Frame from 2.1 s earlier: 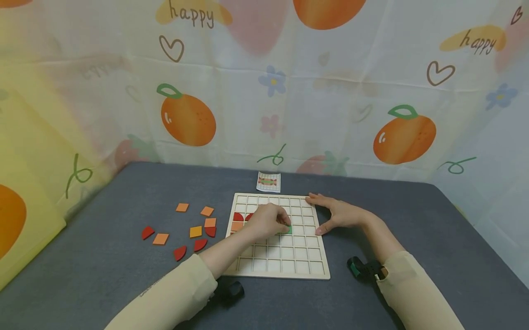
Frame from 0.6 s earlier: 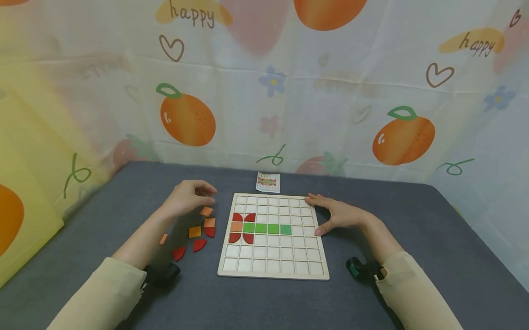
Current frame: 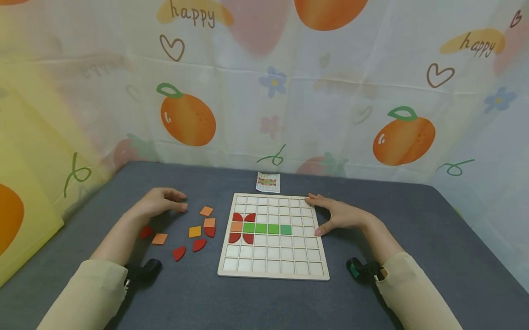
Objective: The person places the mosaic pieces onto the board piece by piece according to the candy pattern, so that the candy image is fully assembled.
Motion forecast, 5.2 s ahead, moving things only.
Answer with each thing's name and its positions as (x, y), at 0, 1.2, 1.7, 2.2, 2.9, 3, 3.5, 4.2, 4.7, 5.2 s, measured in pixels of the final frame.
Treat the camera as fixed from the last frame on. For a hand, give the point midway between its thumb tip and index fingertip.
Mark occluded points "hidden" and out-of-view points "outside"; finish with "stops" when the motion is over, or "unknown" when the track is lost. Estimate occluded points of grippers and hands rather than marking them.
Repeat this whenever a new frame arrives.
orange square tile: hidden (179, 207) (182, 205) (191, 204) (220, 210) (225, 212) (249, 227) (261, 238) stops
left hand: (185, 201) (182, 208) (184, 206) (193, 203) (219, 208) (223, 210) (245, 223) (258, 234) stops

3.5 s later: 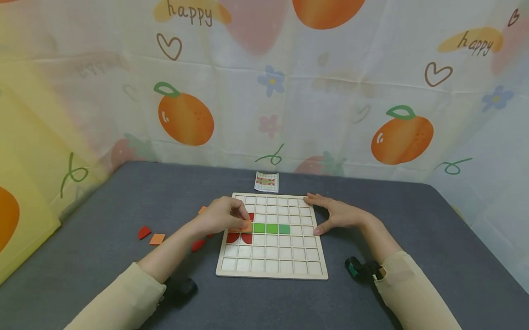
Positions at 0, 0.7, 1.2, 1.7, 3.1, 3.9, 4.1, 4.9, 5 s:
orange square tile: (247, 226) (259, 238) stops
left hand: (243, 223) (256, 234) (256, 236) (256, 237) (211, 201) (203, 209) stops

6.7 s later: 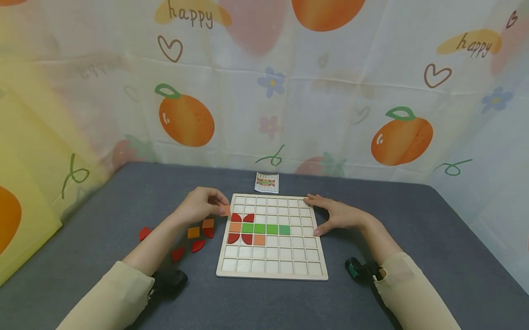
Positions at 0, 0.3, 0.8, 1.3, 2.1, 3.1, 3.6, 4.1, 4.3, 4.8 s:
orange square tile: (225, 210) (244, 217) (268, 233) (273, 240) stops
left hand: (223, 208) (242, 213) (265, 229) (270, 236) (270, 237) (250, 222) (217, 211) (209, 218) (209, 221) (207, 222)

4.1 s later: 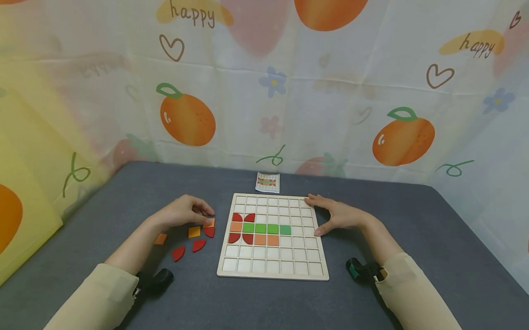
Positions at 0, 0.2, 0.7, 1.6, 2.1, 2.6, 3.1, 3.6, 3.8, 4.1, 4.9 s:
orange square tile: (210, 222) (210, 222) (210, 222) (210, 221) (222, 215) (245, 217) (258, 215) (261, 217) stops
left hand: (210, 218) (210, 221) (208, 221) (210, 219) (222, 211) (244, 214) (257, 211) (260, 214) stops

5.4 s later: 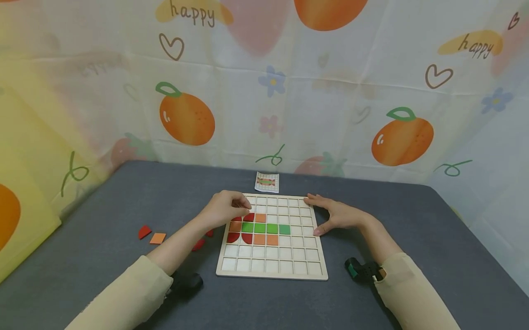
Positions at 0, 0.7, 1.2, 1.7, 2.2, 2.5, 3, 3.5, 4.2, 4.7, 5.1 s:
yellow square tile: (193, 231) (193, 231) (193, 231) (194, 230) (194, 227) (195, 223) (201, 219) (220, 216) (253, 214) (273, 215) (274, 218)
left hand: (245, 211) (205, 214) (196, 228) (193, 230) (193, 227) (194, 223) (199, 216) (218, 213) (250, 211) (270, 211) (270, 214)

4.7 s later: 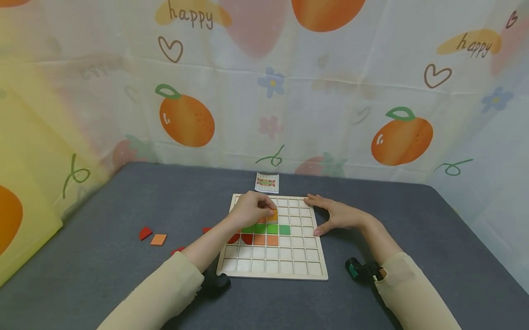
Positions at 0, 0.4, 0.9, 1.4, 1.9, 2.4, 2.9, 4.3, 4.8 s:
left hand: (270, 212) (270, 214) (270, 217) (268, 216) (258, 209) (230, 202) (211, 217) (207, 231) (205, 229)

